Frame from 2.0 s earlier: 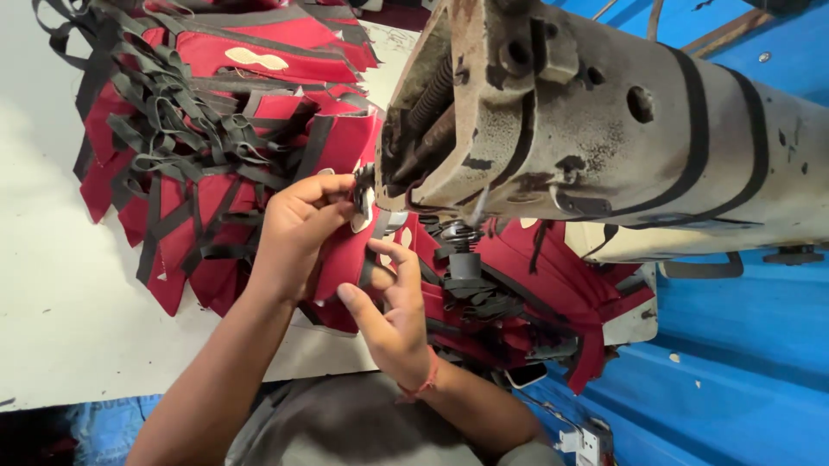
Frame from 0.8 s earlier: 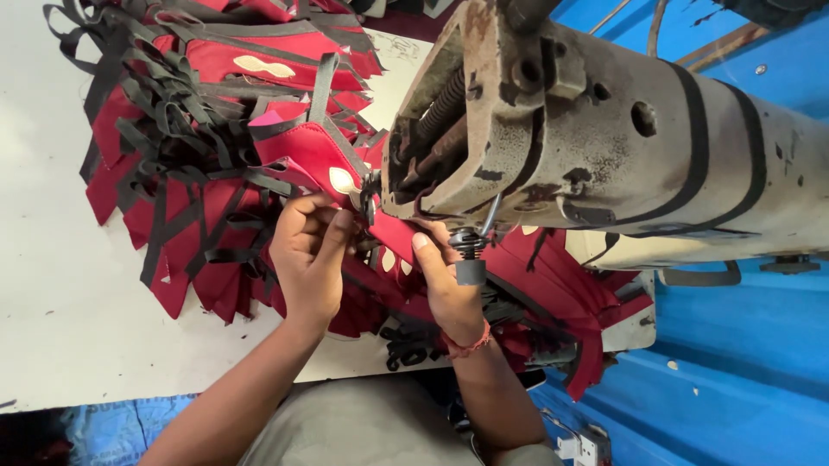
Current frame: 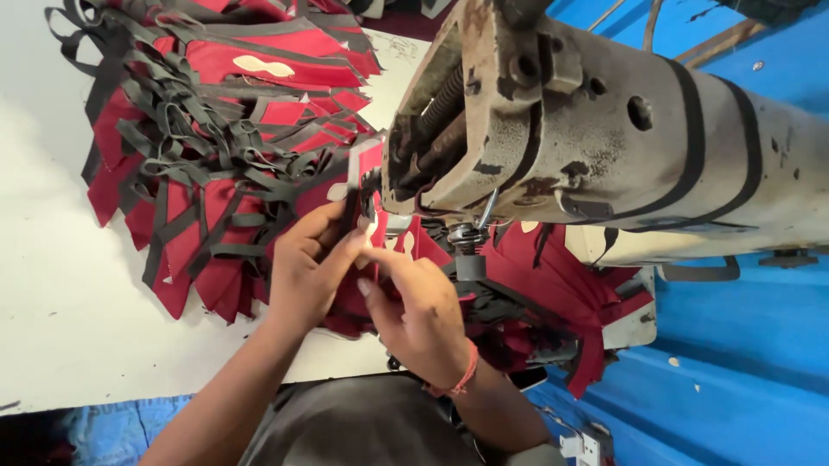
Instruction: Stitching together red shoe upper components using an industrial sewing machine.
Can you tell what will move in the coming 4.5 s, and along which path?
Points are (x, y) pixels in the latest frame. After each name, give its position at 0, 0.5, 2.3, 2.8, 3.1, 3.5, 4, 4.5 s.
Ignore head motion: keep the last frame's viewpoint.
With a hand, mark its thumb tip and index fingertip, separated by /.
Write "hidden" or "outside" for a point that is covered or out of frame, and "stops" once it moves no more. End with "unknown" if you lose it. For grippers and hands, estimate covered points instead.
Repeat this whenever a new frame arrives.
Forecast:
red shoe upper with cream patch: (376, 233) (357, 246) (301, 186) (330, 189) stops
red shoe upper with cream patch: (391, 257) (391, 257) (391, 257) (418, 297) (386, 301) (374, 248) (356, 251) (353, 245)
left hand: (361, 234)/(364, 211) (353, 233)/(362, 211) (310, 231)/(312, 204) (403, 314)/(391, 285) (345, 270)/(358, 266) (348, 200)/(353, 208) (349, 240)/(361, 216) (340, 238)/(352, 212)
right hand: (365, 285)/(364, 251) (352, 331)/(351, 281) (798, 267)/outside (442, 346)/(435, 337) (429, 340)/(422, 315) (393, 314)/(389, 268) (364, 320)/(377, 254) (361, 317)/(374, 246)

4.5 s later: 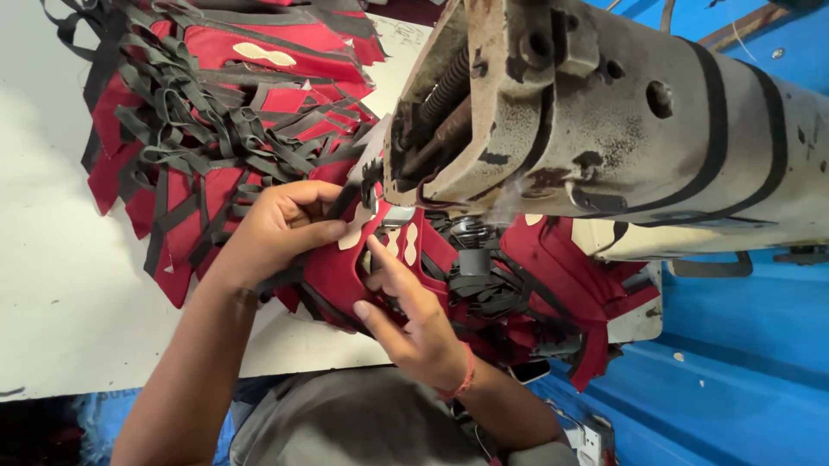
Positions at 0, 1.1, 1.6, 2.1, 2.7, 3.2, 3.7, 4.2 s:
red shoe upper with cream patch: (355, 236) (368, 221) (359, 187) (347, 189) (353, 230) (351, 230) (351, 230) (372, 223)
left hand: (342, 229)/(355, 202) (356, 196)/(365, 181) (351, 203)/(334, 190) (342, 218)/(327, 188) (345, 219)/(353, 190) (343, 229)/(356, 201) (337, 228)/(349, 206) (366, 237)/(353, 215)
right hand: (363, 309)/(376, 237) (383, 283)/(376, 232) (413, 245)/(410, 224) (395, 251)/(416, 218) (415, 213)/(417, 195) (410, 205)/(409, 188) (343, 298)/(362, 260) (412, 285)/(408, 238)

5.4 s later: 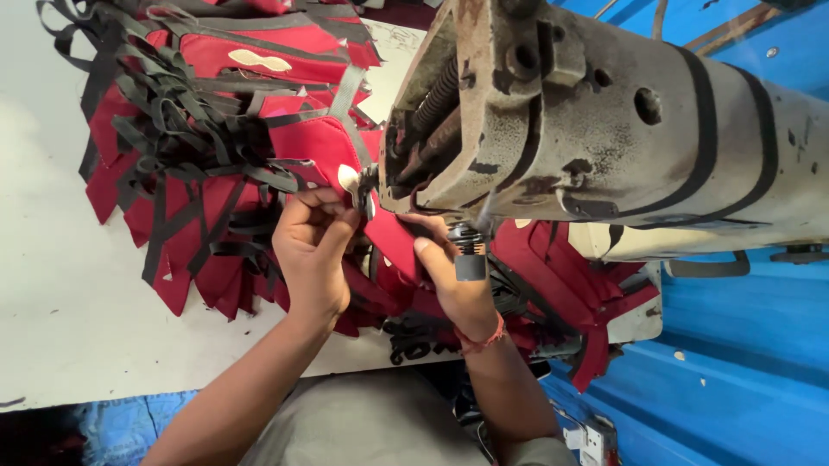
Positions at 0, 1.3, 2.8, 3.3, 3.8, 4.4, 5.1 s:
red shoe upper with cream patch: (363, 201) (372, 239) (376, 228) (302, 189) (312, 192) (322, 192) (322, 192)
red shoe upper with cream patch: (395, 247) (395, 247) (395, 247) (395, 247) (395, 247) (393, 320) (379, 248)
left hand: (351, 215)/(338, 200) (363, 236)/(361, 206) (374, 227)/(357, 175) (303, 197)/(309, 160) (296, 197)/(294, 168) (399, 317)/(411, 294) (348, 224)/(341, 212)
right hand: (418, 246)/(402, 219) (374, 282)/(375, 253) unknown

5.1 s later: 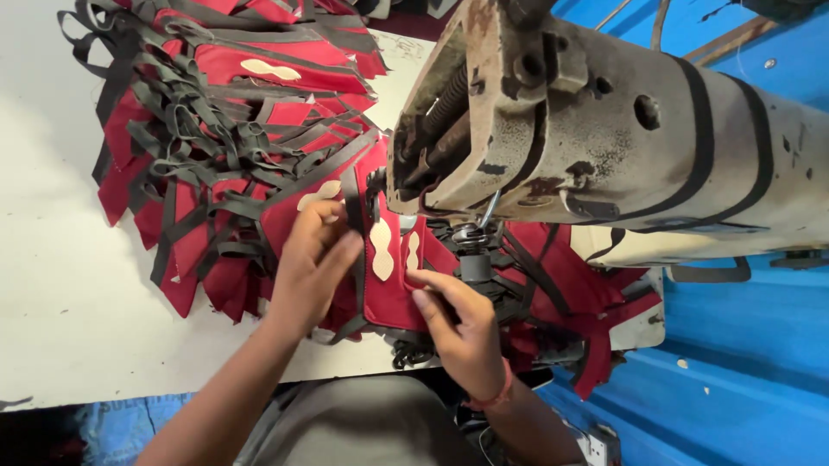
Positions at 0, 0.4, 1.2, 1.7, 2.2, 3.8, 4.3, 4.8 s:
red shoe upper with cream patch: (381, 252) (363, 251) (363, 242) (380, 228) (371, 224) (357, 238) (360, 237) (350, 234)
left hand: (350, 228)/(344, 217) (356, 251)/(367, 218) (347, 240)/(354, 217) (370, 241)/(355, 229) (359, 213)/(366, 197) (349, 222)/(354, 207) (363, 226)/(366, 211) (343, 223)/(355, 206)
right hand: (419, 294)/(414, 274) (375, 322)/(374, 269) (393, 307)/(379, 258) (439, 260)/(407, 238) (397, 282)/(384, 240) (665, 290)/(712, 286) unknown

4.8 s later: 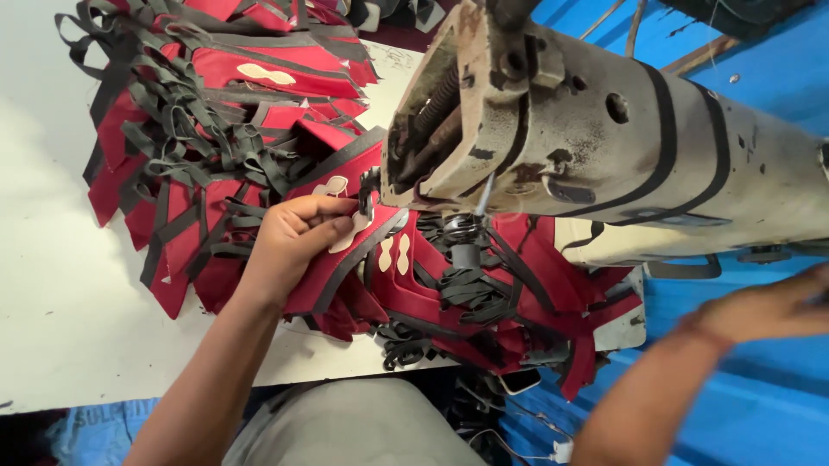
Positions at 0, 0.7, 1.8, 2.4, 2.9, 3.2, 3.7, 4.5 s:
red shoe upper with cream patch: (348, 233) (371, 233) (362, 207) (363, 205) (369, 212) (367, 209) (374, 250) (371, 242)
left hand: (342, 222)/(353, 205) (361, 246)/(359, 220) (354, 220)/(344, 198) (354, 218)/(335, 202) (353, 199)/(376, 193) (343, 240)/(350, 209) (360, 246)/(350, 205) (364, 235)/(370, 202)
right hand: (792, 285)/(804, 285) (379, 299)/(393, 258) (406, 264)/(396, 226) (415, 246)/(402, 225) (422, 223)/(417, 205) (426, 211)/(417, 186) (382, 286)/(385, 242) (511, 302)/(534, 274)

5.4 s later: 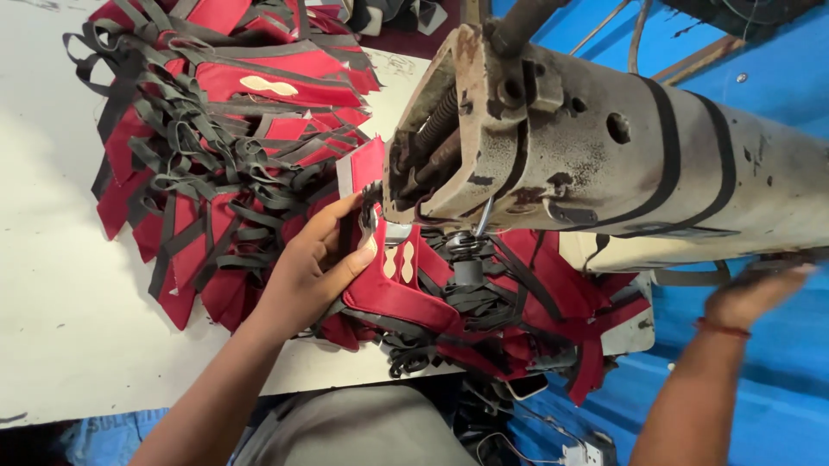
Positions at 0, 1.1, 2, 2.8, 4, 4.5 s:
red shoe upper with cream patch: (367, 252) (307, 193) (303, 209) (303, 209) (303, 209) hidden
red shoe upper with cream patch: (390, 261) (390, 261) (404, 326) (369, 273) (363, 257) (370, 245)
left hand: (368, 251)/(367, 198) (293, 214)/(303, 184) (395, 331)/(391, 283) (359, 269)/(355, 238) (354, 261)/(355, 239) (357, 241)/(350, 218)
right hand: (792, 266)/(800, 239) (787, 278)/outside (448, 346)/(446, 338) (391, 320)/(388, 283) (403, 295)/(385, 255) (404, 291)/(384, 263)

